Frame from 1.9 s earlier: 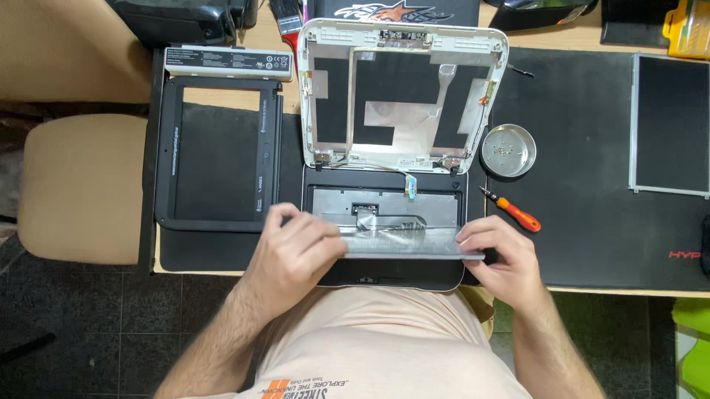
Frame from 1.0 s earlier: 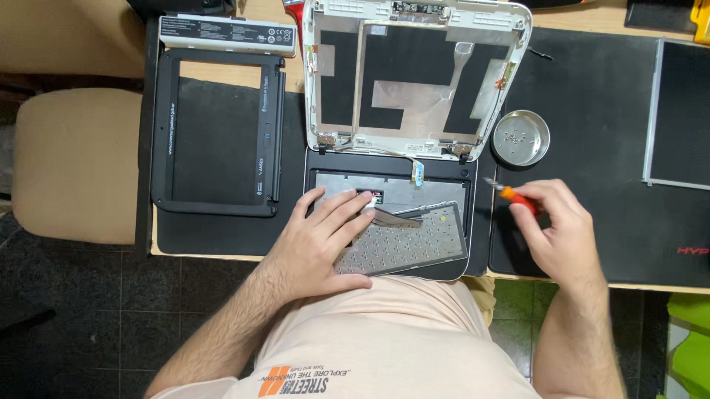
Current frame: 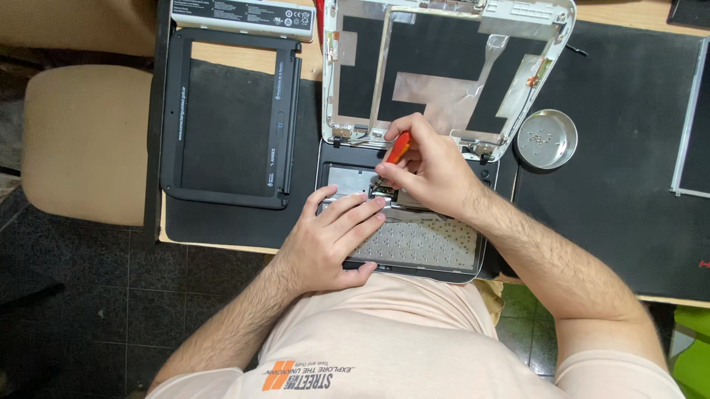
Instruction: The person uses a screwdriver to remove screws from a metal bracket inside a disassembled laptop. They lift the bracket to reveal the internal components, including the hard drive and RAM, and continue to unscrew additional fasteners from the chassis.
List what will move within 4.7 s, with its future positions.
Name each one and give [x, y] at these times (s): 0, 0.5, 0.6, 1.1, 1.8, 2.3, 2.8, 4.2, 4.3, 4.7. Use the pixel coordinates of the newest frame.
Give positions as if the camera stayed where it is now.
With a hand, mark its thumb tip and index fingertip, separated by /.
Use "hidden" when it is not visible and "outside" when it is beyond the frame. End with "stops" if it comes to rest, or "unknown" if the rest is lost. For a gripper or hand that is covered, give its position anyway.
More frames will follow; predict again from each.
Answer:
black laptop keyboard: [402, 239] [402, 239] [403, 239] [403, 240] [404, 240] [402, 240] [404, 241] [412, 252] [411, 258] [406, 270]
orange-handled screwdriver: [395, 153] [393, 156] [394, 155] [394, 155] [426, 156] [419, 161] [419, 154] [522, 210] stops
left hand: [377, 262]/[386, 217] [377, 262]/[386, 217] [377, 262]/[387, 217] [377, 262]/[386, 217] [377, 263]/[387, 216] [376, 263]/[387, 217] [377, 263]/[387, 217] [382, 278]/[387, 228] [381, 284]/[387, 233] [387, 271]/[386, 238]
right hand: [384, 168]/[389, 137] [379, 164]/[387, 145] [379, 162]/[388, 143] [381, 163]/[386, 147] [411, 164]/[421, 146] [403, 171]/[413, 153] [399, 166]/[411, 146] [427, 295]/[431, 239] stops

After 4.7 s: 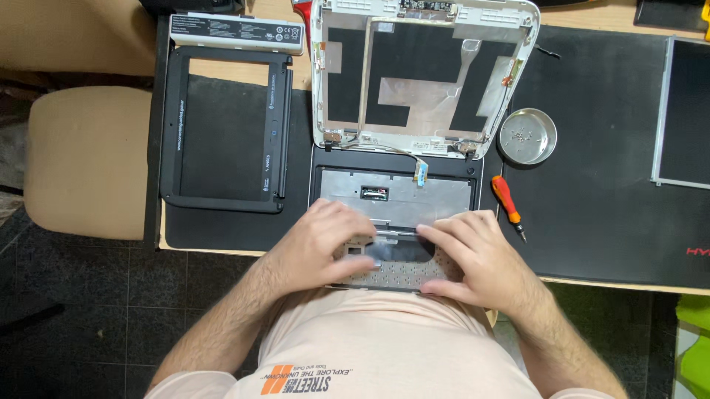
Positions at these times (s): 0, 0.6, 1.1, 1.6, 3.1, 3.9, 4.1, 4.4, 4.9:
black laptop keyboard: [395, 260] [393, 259] [392, 259] [392, 258] [392, 260] [401, 279] [401, 279] [403, 269] [406, 253]
silver metal bracket plate: [397, 198] [397, 198] [397, 198] [395, 201] [380, 163] [415, 242] [410, 249] [405, 253] [398, 252]
left hand: [379, 266]/[377, 234] [357, 202]/[337, 160] [343, 198]/[341, 165] [359, 190]/[351, 139] [323, 191]/[326, 185] [365, 276]/[373, 266] [366, 283]/[366, 230] [344, 278]/[353, 241] [338, 280]/[350, 244]
right hand: [417, 291]/[420, 233] [429, 277]/[431, 212] [425, 273]/[422, 212] [419, 262]/[423, 215] [428, 280]/[430, 249] [478, 230]/[484, 186] [475, 241]/[476, 213] [469, 250]/[468, 228] [443, 291]/[445, 255]

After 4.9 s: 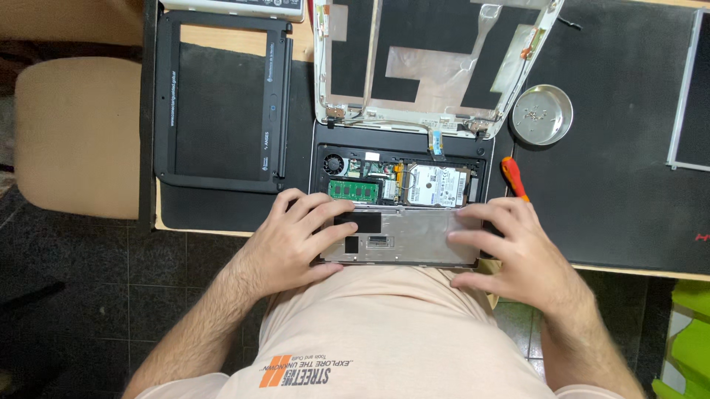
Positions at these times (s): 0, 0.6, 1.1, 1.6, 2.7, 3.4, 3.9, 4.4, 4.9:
black laptop keyboard: [414, 236] [419, 216] [405, 188] [293, 148] [209, 92] [213, 91] [214, 108] stops
orange-handled screwdriver: [514, 181] [514, 181] [514, 181] [514, 181] [514, 181] [514, 181] [514, 181] [516, 175] [530, 146]
silver metal bracket plate: [402, 235] [421, 207] hidden hidden hidden hidden hidden hidden hidden
left hand: [340, 264]/[354, 227] [344, 218]/[346, 211] [370, 241]/[362, 154] [298, 219]/[252, 127] [246, 130]/[189, 87] [248, 120]/[194, 85] [345, 189]/[332, 155] [342, 178]/[332, 152] [342, 174]/[330, 151]
right hand: [448, 276]/[451, 239] [471, 204]/[477, 204] [453, 164]/[478, 112] [428, 162]/[433, 97] [435, 171]/[433, 156] [435, 172]/[433, 162] [518, 185]/[495, 221] [511, 180]/[528, 157] [492, 158]/[533, 121]

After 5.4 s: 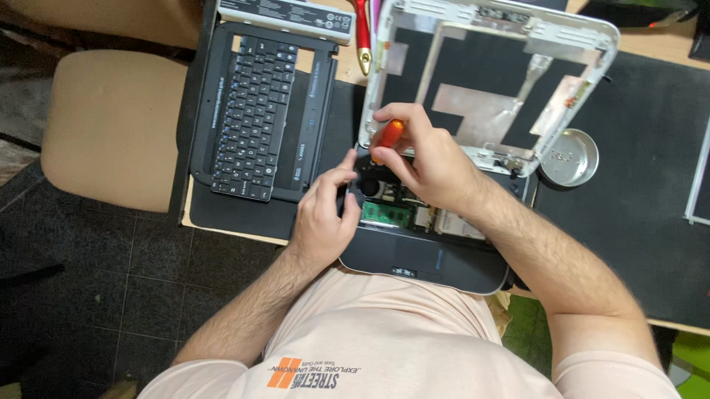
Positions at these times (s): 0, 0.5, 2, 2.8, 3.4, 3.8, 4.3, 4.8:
orange-handled screwdriver: [386, 142] [375, 144] [365, 155] [373, 154] [369, 148] [370, 150] [369, 144] [375, 142]
left hand: [351, 195]/[355, 178] [349, 195]/[354, 176] [367, 166]/[358, 163] [364, 169]/[351, 138] [337, 166]/[340, 136] [342, 168]/[347, 141] stops
right hand: [378, 150]/[380, 117] [369, 154]/[366, 133] [370, 143]/[341, 144] [359, 161]/[347, 137] [379, 133]/[352, 136] [378, 137]/[356, 144] [375, 143]/[353, 109] [366, 151]/[352, 121]

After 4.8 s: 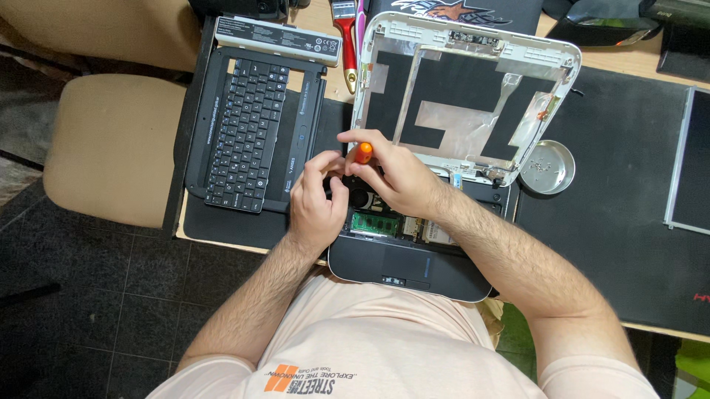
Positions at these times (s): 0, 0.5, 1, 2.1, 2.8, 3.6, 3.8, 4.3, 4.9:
orange-handled screwdriver: [363, 154] [363, 157] [363, 163] [360, 156] [360, 157] [358, 161] [355, 167] [358, 158] [361, 154]
right hand: [355, 163]/[342, 133] [353, 163]/[341, 139] [352, 176]/[349, 145] [362, 156]/[342, 134] [362, 156]/[342, 136] [350, 171]/[343, 153] [353, 175]/[339, 137] [348, 167]/[343, 149] [350, 163]/[343, 147]

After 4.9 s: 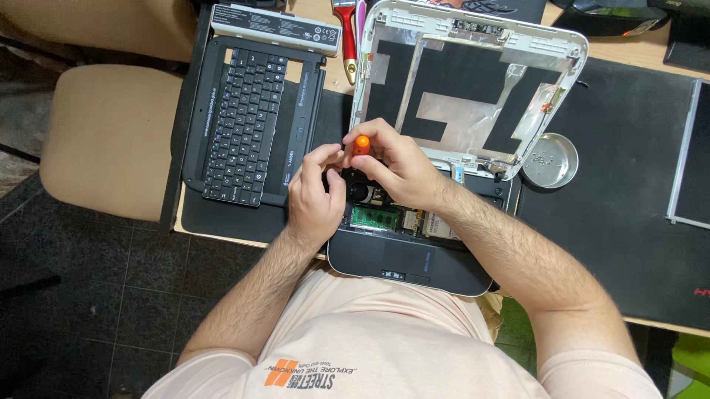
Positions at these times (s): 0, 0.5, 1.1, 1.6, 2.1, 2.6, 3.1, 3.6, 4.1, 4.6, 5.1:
orange-handled screwdriver: [361, 147] [360, 148] [359, 150] [365, 144] [533, 166] [624, 154] [465, 176] [416, 183] [415, 184] [418, 187] [430, 187]
left hand: [329, 168]/[337, 146] [329, 168]/[337, 146] [329, 169]/[337, 145] [328, 168]/[336, 147] [341, 174]/[352, 155] [340, 175]/[350, 157] [387, 210]/[400, 201] [394, 215]/[399, 203] [394, 215]/[401, 205] [400, 223]/[404, 210] [397, 221]/[404, 204]
right hand: [350, 157]/[343, 140] [353, 156]/[345, 141] [352, 157]/[343, 143] [356, 154]/[345, 137] [543, 166]/[542, 146] [594, 150]/[611, 156] [444, 193]/[472, 139] [406, 191]/[408, 167] [407, 188]/[409, 168] [409, 191]/[412, 170] [412, 197]/[407, 191]

